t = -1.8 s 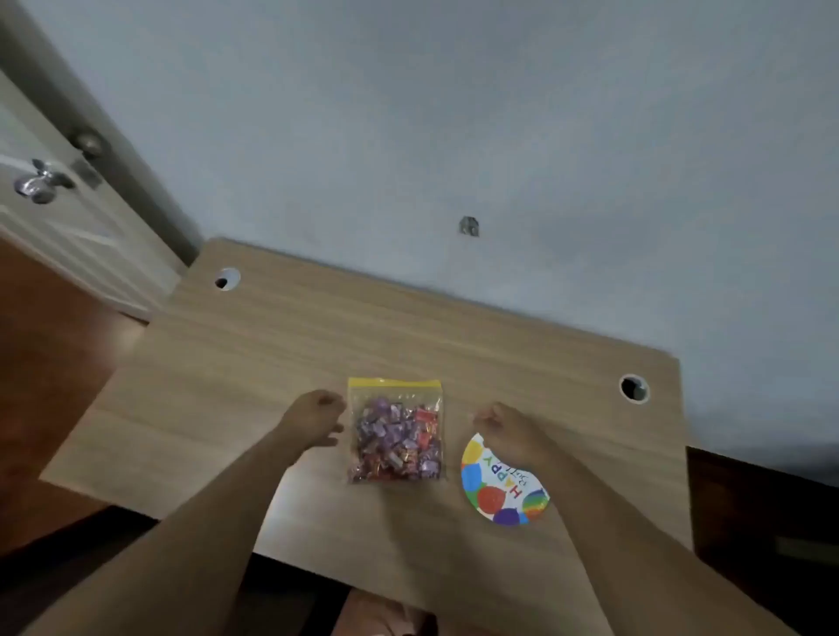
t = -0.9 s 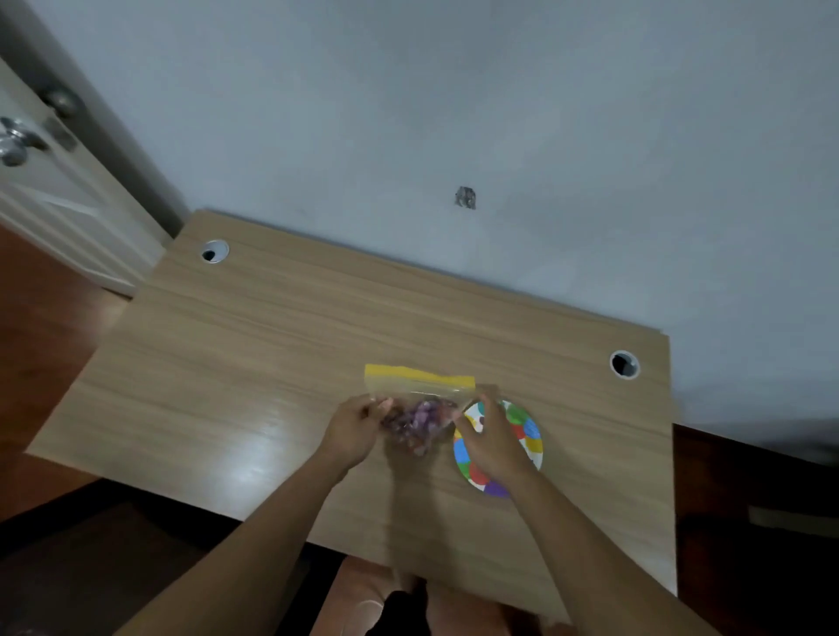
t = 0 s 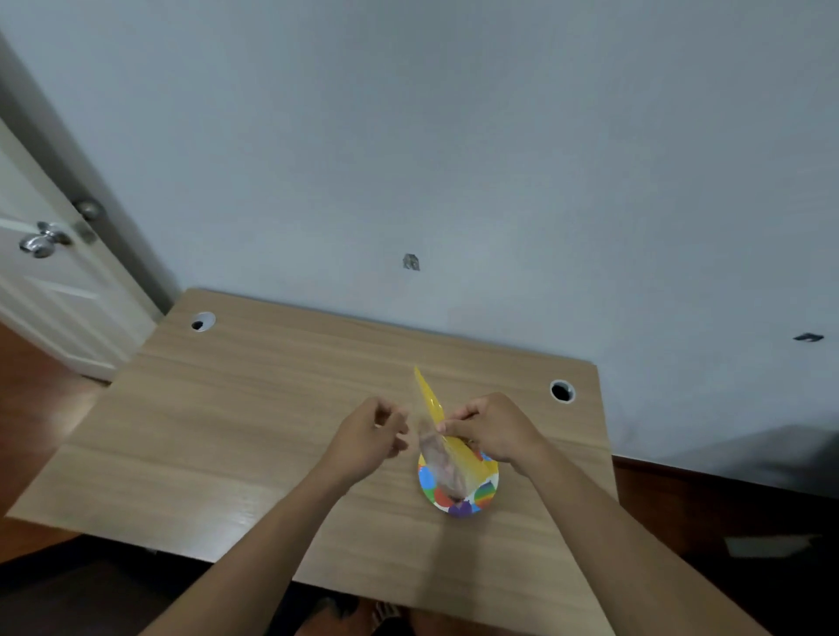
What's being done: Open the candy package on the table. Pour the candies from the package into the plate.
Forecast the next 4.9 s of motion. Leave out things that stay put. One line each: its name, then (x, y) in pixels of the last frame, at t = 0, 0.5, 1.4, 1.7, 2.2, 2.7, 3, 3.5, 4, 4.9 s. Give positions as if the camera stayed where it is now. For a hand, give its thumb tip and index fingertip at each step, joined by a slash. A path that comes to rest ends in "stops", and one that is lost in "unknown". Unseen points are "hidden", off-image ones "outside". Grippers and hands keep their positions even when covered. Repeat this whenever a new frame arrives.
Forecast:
clear candy bag with yellow zip: (446, 443) (460, 450) (445, 425) (466, 452) (464, 447) (468, 463) (469, 473) (470, 502) (463, 513) (460, 518)
left hand: (407, 412)/(398, 422) (448, 421)/(454, 429) (399, 424)/(388, 427) (393, 433)/(403, 407) (433, 451)/(433, 454) (440, 458)/(445, 478) (456, 475)/(459, 478) (458, 505)/(456, 521) (453, 514)/(447, 532) (450, 512)/(442, 528)
right hand: (435, 430)/(448, 434) (452, 424)/(465, 434) (486, 396)/(495, 398) (476, 406)/(488, 405) (499, 383)/(486, 399) (516, 446)/(475, 459) (477, 487)/(475, 487) (478, 513)/(474, 519) (474, 524)/(474, 528) (478, 523)/(481, 537)

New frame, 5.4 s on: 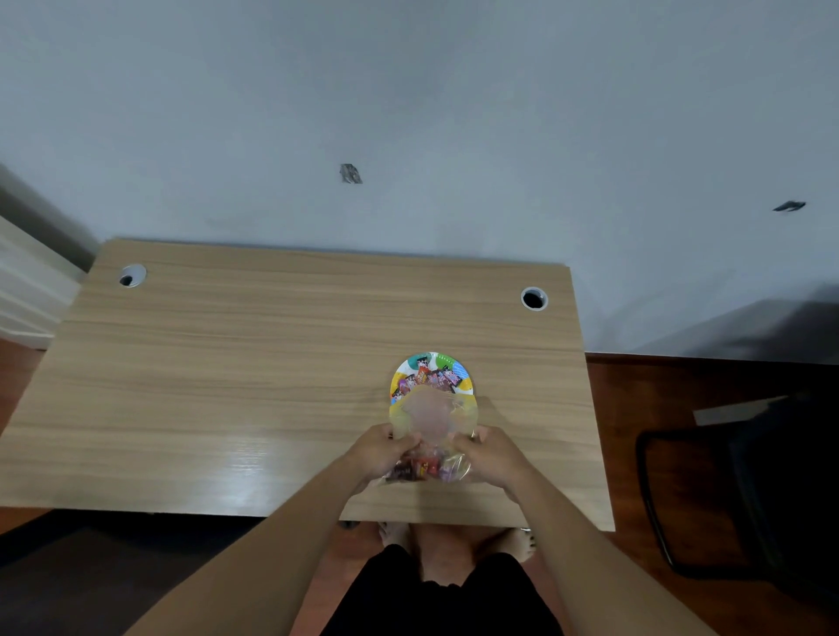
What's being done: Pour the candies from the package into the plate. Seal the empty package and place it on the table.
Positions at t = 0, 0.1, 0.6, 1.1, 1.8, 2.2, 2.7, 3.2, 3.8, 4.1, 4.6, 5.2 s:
clear candy bag with yellow zip: (431, 434) (431, 433) (430, 431) (431, 433) (437, 372) (433, 354) (416, 348) (407, 353) (403, 349) (404, 348) (402, 355) (392, 347)
left hand: (419, 433)/(416, 443) (419, 432)/(415, 444) (417, 426)/(410, 437) (416, 430)/(409, 441) (402, 380)/(394, 377) (383, 334)/(387, 333) (395, 329)/(397, 318) (387, 322)/(386, 325) (382, 320)/(383, 316) (382, 321)/(383, 317) (383, 323)/(383, 322) (362, 311)/(360, 316)
right hand: (453, 437)/(457, 450) (452, 434)/(456, 446) (453, 431)/(454, 442) (458, 434)/(465, 447) (459, 395)/(461, 400) (453, 372)/(472, 343) (417, 331)/(419, 331) (389, 327)/(406, 333) (391, 324)/(395, 326) (390, 326)/(399, 327) (385, 329)/(396, 332) (386, 323)/(405, 328)

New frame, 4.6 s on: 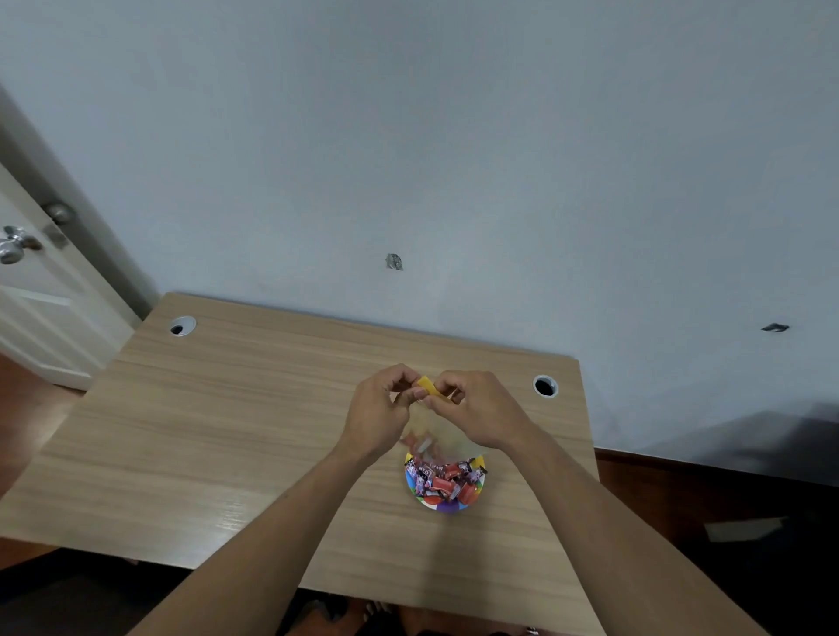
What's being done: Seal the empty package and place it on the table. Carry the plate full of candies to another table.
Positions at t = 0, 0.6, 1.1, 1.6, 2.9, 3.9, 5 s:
clear candy bag with yellow zip: (431, 424) (423, 415) (396, 399) (375, 418) (340, 422) stops
colorful birthday paper plate: (444, 473) (444, 473) (444, 473) (444, 473) (444, 473) (453, 471) outside
left hand: (420, 392)/(421, 391) (403, 380)/(403, 383) (349, 361)/(351, 364) (319, 390)/(322, 394) (353, 426)/(359, 423) (414, 468)/(412, 470) outside
right hand: (424, 397)/(431, 402) (425, 392)/(439, 398) (439, 406)/(456, 416) (417, 416)/(439, 422) (482, 450)/(480, 452) (492, 490)/(490, 494) outside

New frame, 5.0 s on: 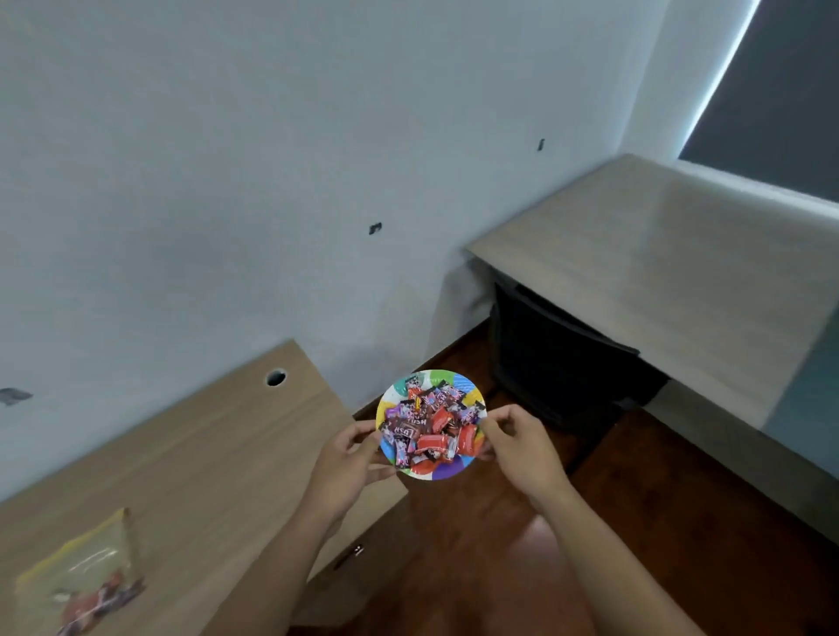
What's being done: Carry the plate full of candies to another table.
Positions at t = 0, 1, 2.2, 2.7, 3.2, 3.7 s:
colorful birthday paper plate: (431, 424) outside outside outside outside outside
left hand: (378, 434)/(386, 431) (800, 437)/(808, 440) outside outside outside outside
right hand: (483, 416)/(482, 427) outside outside outside outside outside

